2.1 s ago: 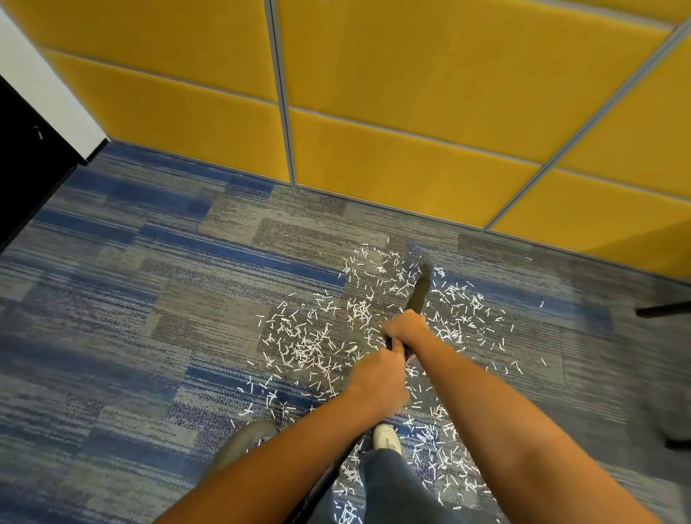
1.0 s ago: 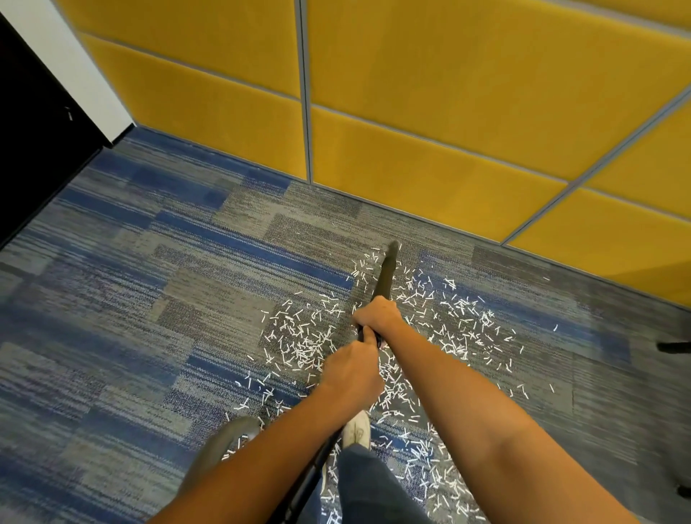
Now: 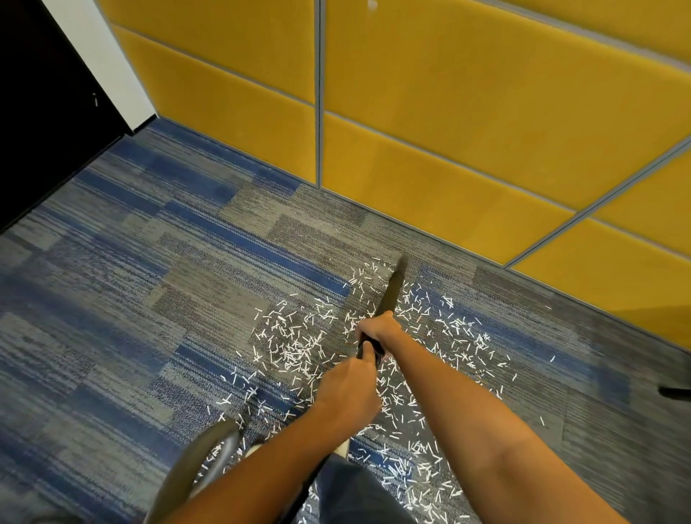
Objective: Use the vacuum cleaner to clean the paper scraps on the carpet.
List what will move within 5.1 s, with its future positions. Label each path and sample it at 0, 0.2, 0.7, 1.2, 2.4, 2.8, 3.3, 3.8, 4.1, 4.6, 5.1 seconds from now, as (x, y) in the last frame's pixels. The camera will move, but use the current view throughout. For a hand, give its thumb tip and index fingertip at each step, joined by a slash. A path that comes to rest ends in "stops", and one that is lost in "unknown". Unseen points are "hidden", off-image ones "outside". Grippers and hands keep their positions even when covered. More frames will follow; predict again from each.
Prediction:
black vacuum cleaner wand with gray hose: (388, 303) (368, 303) (319, 302) (342, 313) (361, 325) (345, 318) (340, 316) (352, 349) (310, 347) (313, 338) (346, 341)
left hand: (365, 380)/(365, 328) (346, 383)/(343, 330) (296, 391)/(299, 343) (319, 402)/(325, 363) (323, 417)/(335, 370) (310, 407)/(321, 364) (318, 409)/(326, 364) (310, 450)/(322, 404) (269, 449)/(284, 399) (278, 436)/(290, 385) (313, 442)/(328, 390)
right hand: (356, 338)/(384, 319) (333, 341)/(368, 318) (291, 339)/(321, 317) (316, 350)/(343, 325) (327, 357)/(354, 342) (315, 350)/(342, 331) (319, 349)/(339, 334) (320, 378)/(348, 362) (279, 379)/(309, 357) (288, 371)/(304, 360) (323, 371)/(345, 357)

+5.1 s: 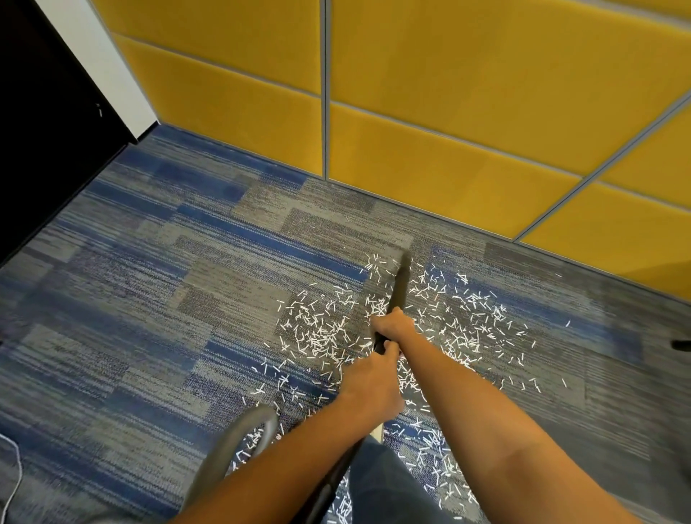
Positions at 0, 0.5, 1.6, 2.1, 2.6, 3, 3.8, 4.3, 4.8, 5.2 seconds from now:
black vacuum cleaner wand with gray hose: (397, 300) (400, 303) (353, 338) (319, 334) (322, 330) (365, 335) (404, 327) (362, 310) (443, 334) (505, 313)
left hand: (388, 384)/(392, 341) (379, 388)/(385, 347) (330, 439)/(334, 395) (293, 439)/(300, 395) (310, 433)/(314, 387) (337, 432)/(346, 392) (374, 416)/(381, 376) (346, 397)/(355, 350) (421, 416)/(434, 375) (490, 399)/(502, 355)
right hand: (374, 334)/(390, 322) (369, 335)/(387, 327) (328, 369)/(345, 360) (297, 368)/(309, 356) (303, 364)/(316, 352) (337, 359)/(353, 356) (367, 351)/(380, 350) (334, 341)/(352, 333) (413, 358)/(425, 355) (467, 336)/(480, 329)

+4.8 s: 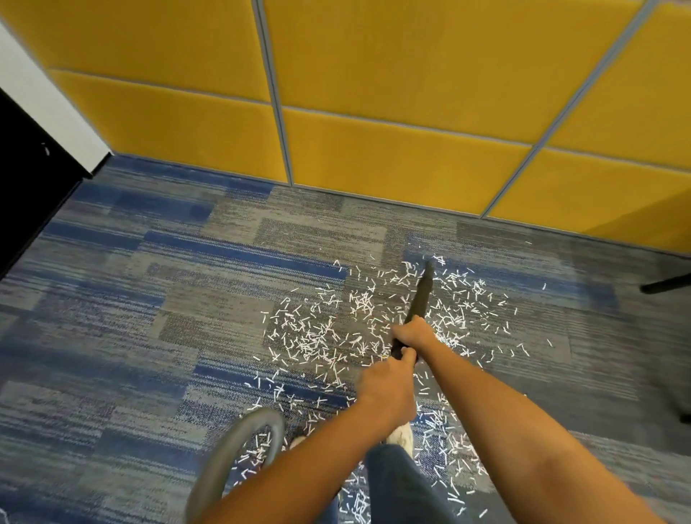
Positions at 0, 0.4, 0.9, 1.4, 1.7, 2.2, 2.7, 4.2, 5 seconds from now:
black vacuum cleaner wand with gray hose: (417, 309) (471, 278) (492, 295) (495, 299) (473, 292) (464, 290) (457, 278) (517, 327) (525, 348)
left hand: (404, 389)/(412, 347) (466, 360)/(471, 316) (489, 368)/(492, 337) (483, 371)/(487, 335) (468, 366)/(471, 330) (462, 364)/(460, 328) (460, 352)/(458, 315) (496, 407)/(502, 366) (513, 440)/(519, 399)
right hand: (394, 338)/(406, 334) (441, 308)/(453, 299) (454, 325)/(462, 322) (452, 330)/(460, 326) (437, 323)/(444, 318) (427, 318)/(436, 309) (425, 308)/(434, 301) (470, 349)/(491, 340) (480, 382)/(488, 369)

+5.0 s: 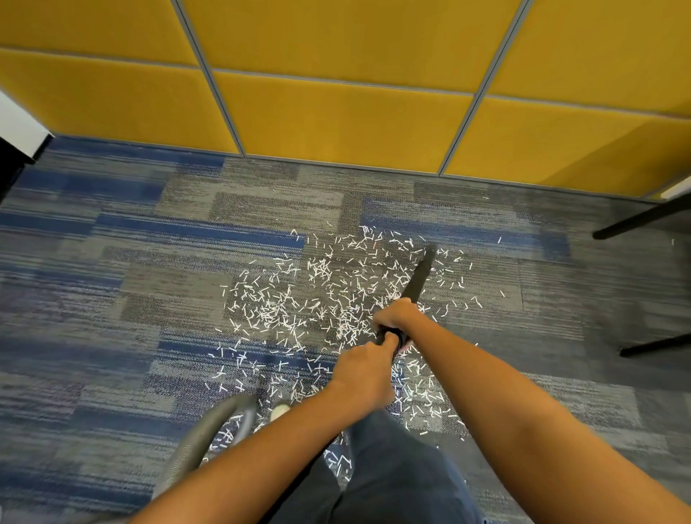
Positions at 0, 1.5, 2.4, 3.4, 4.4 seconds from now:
black vacuum cleaner wand with gray hose: (411, 293) (427, 283) (409, 289) (431, 292) (379, 280)
left hand: (379, 374)/(391, 338) (386, 352)/(399, 318) (361, 358)/(379, 326) (388, 358)/(401, 329) (341, 355)/(356, 312)
right hand: (378, 329)/(393, 317) (387, 308)/(418, 294) (368, 312)/(402, 297) (387, 315)/(409, 310) (336, 307)/(361, 296)

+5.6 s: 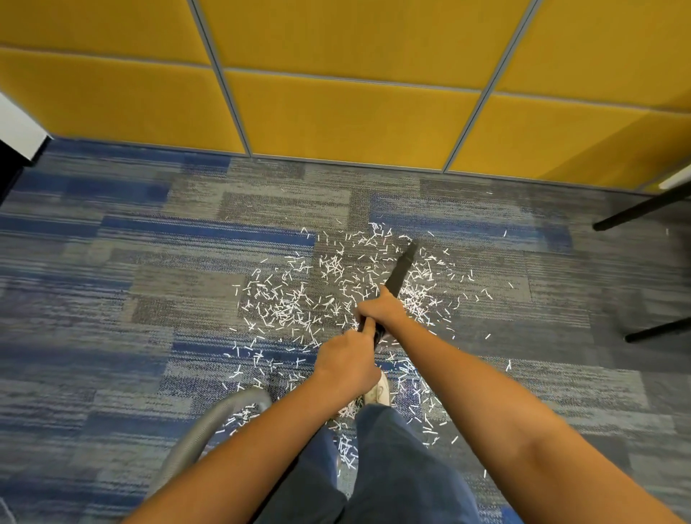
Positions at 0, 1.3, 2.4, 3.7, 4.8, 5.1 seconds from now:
black vacuum cleaner wand with gray hose: (393, 283) (414, 283) (436, 276) (452, 266) (541, 309) (521, 290)
left hand: (365, 358)/(374, 307) (387, 353)/(395, 304) (416, 341)/(422, 293) (433, 332)/(443, 286) (496, 353)/(517, 316) (481, 335)/(501, 299)
right hand: (361, 317)/(378, 294) (372, 316)/(390, 311) (404, 307)/(415, 302) (417, 297)/(435, 283) (480, 319)/(504, 319) (469, 301)/(495, 297)

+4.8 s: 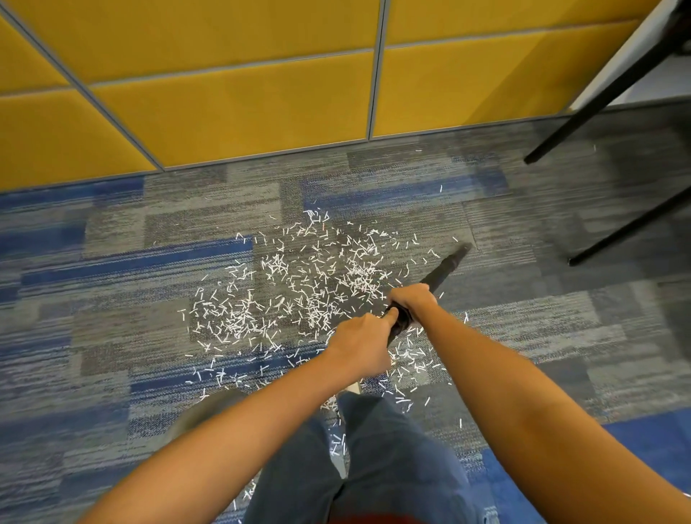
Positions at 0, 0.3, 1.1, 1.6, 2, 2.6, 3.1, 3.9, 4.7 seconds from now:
black vacuum cleaner wand with gray hose: (432, 281) (409, 267) (425, 192) (416, 172) (423, 179) (418, 160) (424, 131) (423, 146) (416, 262)
left hand: (378, 345)/(398, 299) (359, 331)/(379, 287) (402, 244)/(408, 205) (400, 222)/(404, 180) (395, 228)/(403, 187) (394, 209)/(402, 167) (414, 175)/(411, 145) (408, 189)/(409, 155) (372, 335)/(385, 290)
right hand: (386, 301)/(415, 292) (370, 287)/(402, 273) (393, 224)/(415, 217) (389, 202)/(409, 196) (389, 211)/(413, 203) (387, 191)/(406, 184) (397, 165)/(409, 160) (396, 179)/(413, 171) (379, 291)/(406, 273)

